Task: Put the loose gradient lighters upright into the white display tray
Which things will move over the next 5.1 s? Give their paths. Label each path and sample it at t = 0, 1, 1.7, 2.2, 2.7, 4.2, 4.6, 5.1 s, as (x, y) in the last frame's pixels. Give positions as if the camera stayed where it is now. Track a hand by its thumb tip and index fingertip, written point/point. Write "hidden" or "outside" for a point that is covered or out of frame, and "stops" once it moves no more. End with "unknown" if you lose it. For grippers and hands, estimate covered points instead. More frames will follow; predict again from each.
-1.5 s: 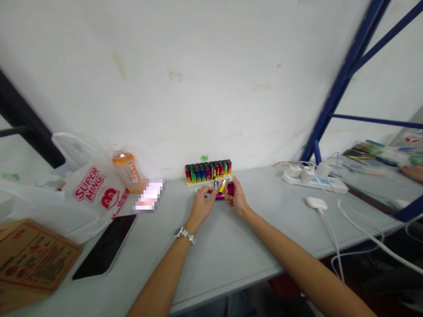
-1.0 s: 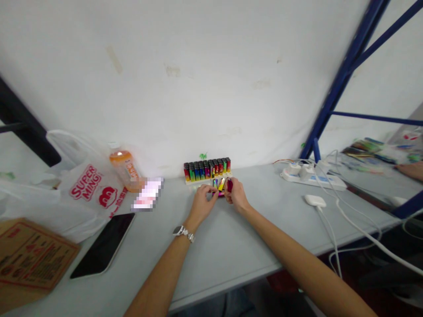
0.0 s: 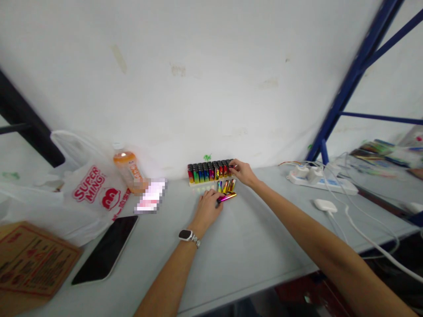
magenta gradient lighter: (227, 197) (225, 195) (218, 195) (218, 196) (221, 199) (222, 173) stops
blue gradient lighter: (220, 186) (220, 186) (220, 186) (220, 186) hidden (218, 186) (236, 183) (238, 187)
left hand: (221, 203)/(225, 197) (222, 196)/(223, 197) (227, 190)/(224, 190) (225, 193)/(222, 185) unknown
right hand: (231, 169)/(229, 167) (232, 169)/(229, 164) (234, 180)/(228, 183) (233, 181)/(228, 187) (220, 194)/(220, 191) (224, 179)/(223, 180) (231, 179)/(227, 178) (240, 177)/(236, 190)

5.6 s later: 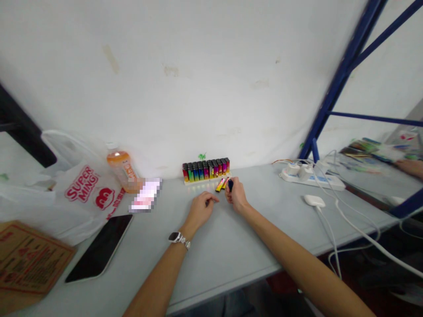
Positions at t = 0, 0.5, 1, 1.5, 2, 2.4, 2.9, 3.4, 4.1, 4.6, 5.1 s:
blue gradient lighter: (230, 185) (226, 185) (228, 171) (221, 168) (220, 171) stops
gold gradient lighter: (220, 185) (220, 185) (220, 185) (220, 184) (208, 185) (216, 183) (226, 189) (227, 186) (229, 187) (230, 190) hidden
left hand: (211, 200)/(219, 202) (210, 201)/(218, 203) (217, 192)/(216, 188) (216, 190)/(218, 188) (211, 191)/(209, 189) (216, 195)/(214, 194) (212, 195)/(212, 199) (213, 195)/(214, 201) (213, 196)/(215, 201) (214, 198)/(216, 203) (216, 199)/(216, 203)
right hand: (231, 176)/(229, 188) (222, 176)/(225, 179) (226, 171)/(226, 168) (221, 170)/(219, 169) (220, 170)/(219, 165) (213, 181)/(214, 186) (231, 172)/(222, 191) (237, 170)/(226, 190) (231, 176)/(228, 188) (226, 170)/(228, 169) (223, 195)/(227, 197)

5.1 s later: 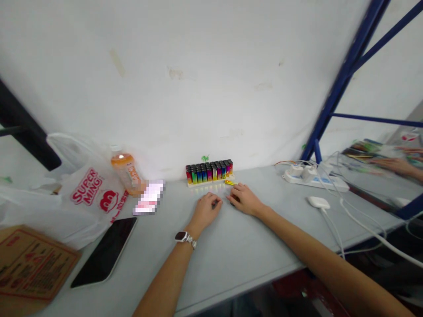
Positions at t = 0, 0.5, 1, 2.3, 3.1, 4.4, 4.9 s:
gold gradient lighter: (230, 183) (230, 183) (230, 183) (230, 183) (213, 190) (234, 188) (234, 188)
left hand: (221, 201)/(222, 205) (222, 201)/(222, 205) (221, 201)/(222, 205) (221, 202)/(222, 206) (218, 200)/(220, 204) (210, 198)/(209, 206) (212, 199)/(209, 206)
right hand: (228, 197)/(232, 199) (235, 178)/(236, 189) (227, 179)/(220, 185) (231, 173)/(228, 166) (221, 191)/(223, 190) (228, 179)/(233, 193) (228, 181)/(232, 197)

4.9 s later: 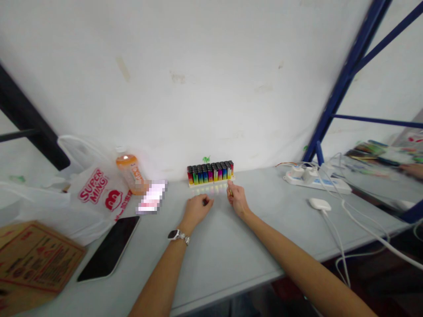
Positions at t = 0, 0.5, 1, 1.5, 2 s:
gold gradient lighter: (230, 188) (231, 184) (236, 180) (237, 173) (234, 172)
right hand: (228, 182)/(231, 197) (224, 182)/(228, 185) (230, 182)/(229, 180) (236, 172)/(235, 169) (234, 169)/(232, 167)

